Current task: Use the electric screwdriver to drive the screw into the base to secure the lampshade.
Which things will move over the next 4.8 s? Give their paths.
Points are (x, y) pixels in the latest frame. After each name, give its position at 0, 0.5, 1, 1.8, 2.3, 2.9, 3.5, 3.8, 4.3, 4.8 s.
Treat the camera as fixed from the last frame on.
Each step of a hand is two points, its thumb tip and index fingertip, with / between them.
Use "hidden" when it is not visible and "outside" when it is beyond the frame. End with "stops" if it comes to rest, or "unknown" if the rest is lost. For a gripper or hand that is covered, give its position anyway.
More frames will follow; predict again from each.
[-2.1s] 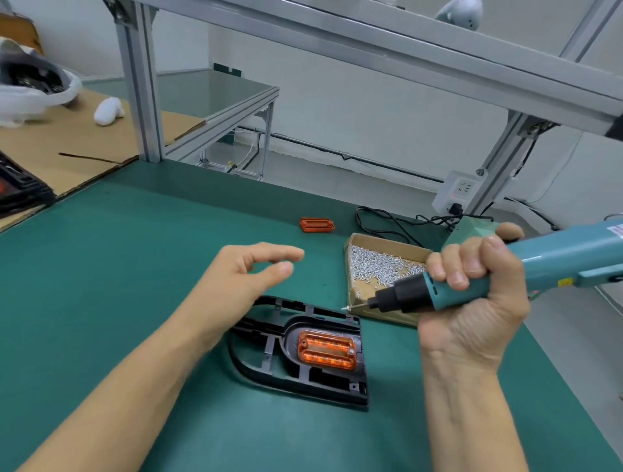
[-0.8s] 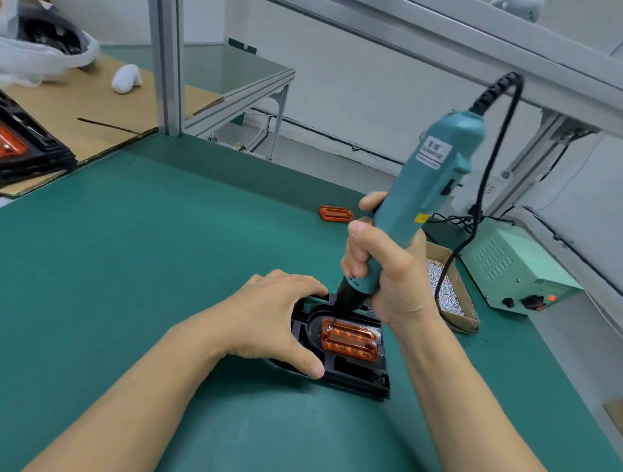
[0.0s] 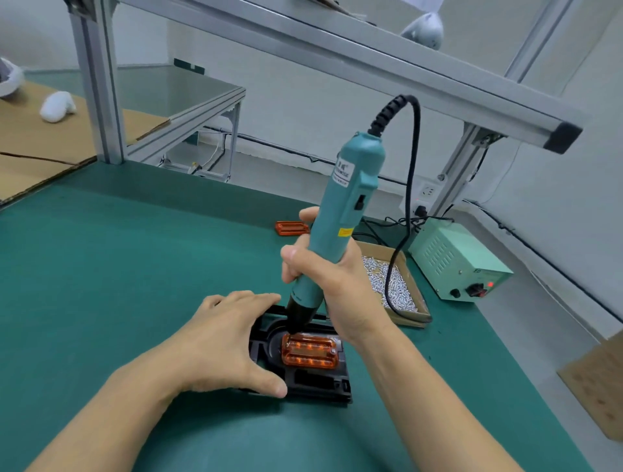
teal electric screwdriver: (336, 224) (341, 225) (347, 230) (354, 229) (346, 230) (342, 229) (344, 229) (348, 232) (350, 237) (498, 254)
right hand: (283, 248)/(295, 216) (283, 247)/(302, 227) (291, 252)/(304, 252) (300, 255)/(313, 230) (293, 259)/(309, 240) (288, 260)/(306, 237) (288, 257)/(306, 242) (292, 261)/(309, 247) (295, 259)/(312, 231) (436, 241)/(465, 229)

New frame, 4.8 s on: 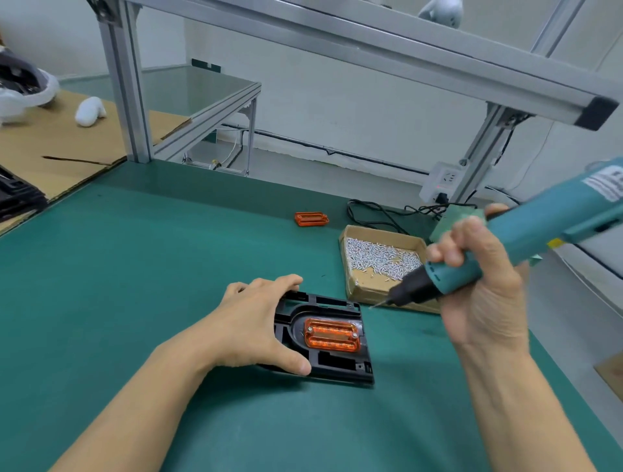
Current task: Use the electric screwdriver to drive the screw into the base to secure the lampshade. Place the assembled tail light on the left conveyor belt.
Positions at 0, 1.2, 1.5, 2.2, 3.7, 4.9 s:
teal electric screwdriver: (521, 234) (569, 391) (534, 386) (500, 365) (497, 349) hidden
black tail light base with orange lampshade: (311, 336) (311, 336) (313, 335) (312, 334) (308, 336) (197, 258)
left hand: (308, 368)/(304, 273) (303, 371)/(308, 280) (304, 369)/(310, 276) (303, 367)/(304, 277) (304, 361)/(292, 284) (213, 270)/(129, 225)
right hand: (456, 223)/(486, 210) (531, 374)/(548, 375) (506, 374)/(525, 373) (473, 342)/(502, 346) (319, 301)/(306, 270) (224, 242)/(219, 242)

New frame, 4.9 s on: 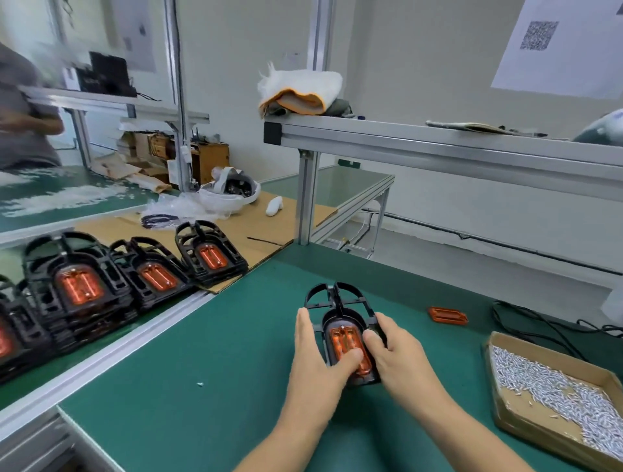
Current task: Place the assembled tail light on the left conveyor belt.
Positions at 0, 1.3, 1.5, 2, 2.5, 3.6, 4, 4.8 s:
black tail light base with orange lampshade: (345, 336) (161, 254) (150, 248) (147, 260) (148, 264) (152, 266) (156, 268) (167, 281)
left hand: (358, 350)/(303, 299) (143, 257)/(111, 227) (133, 251)/(97, 223) (164, 262)/(143, 239) (171, 272)/(151, 242) (171, 281)/(156, 242) (184, 282)/(160, 242) (195, 291)/(176, 262)
right hand: (367, 326)/(363, 325) (197, 261)/(188, 240) (186, 258)/(173, 252) (178, 254)/(170, 245) (171, 266)/(166, 239) (203, 275)/(198, 245) (207, 280)/(198, 244) (199, 285)/(185, 264)

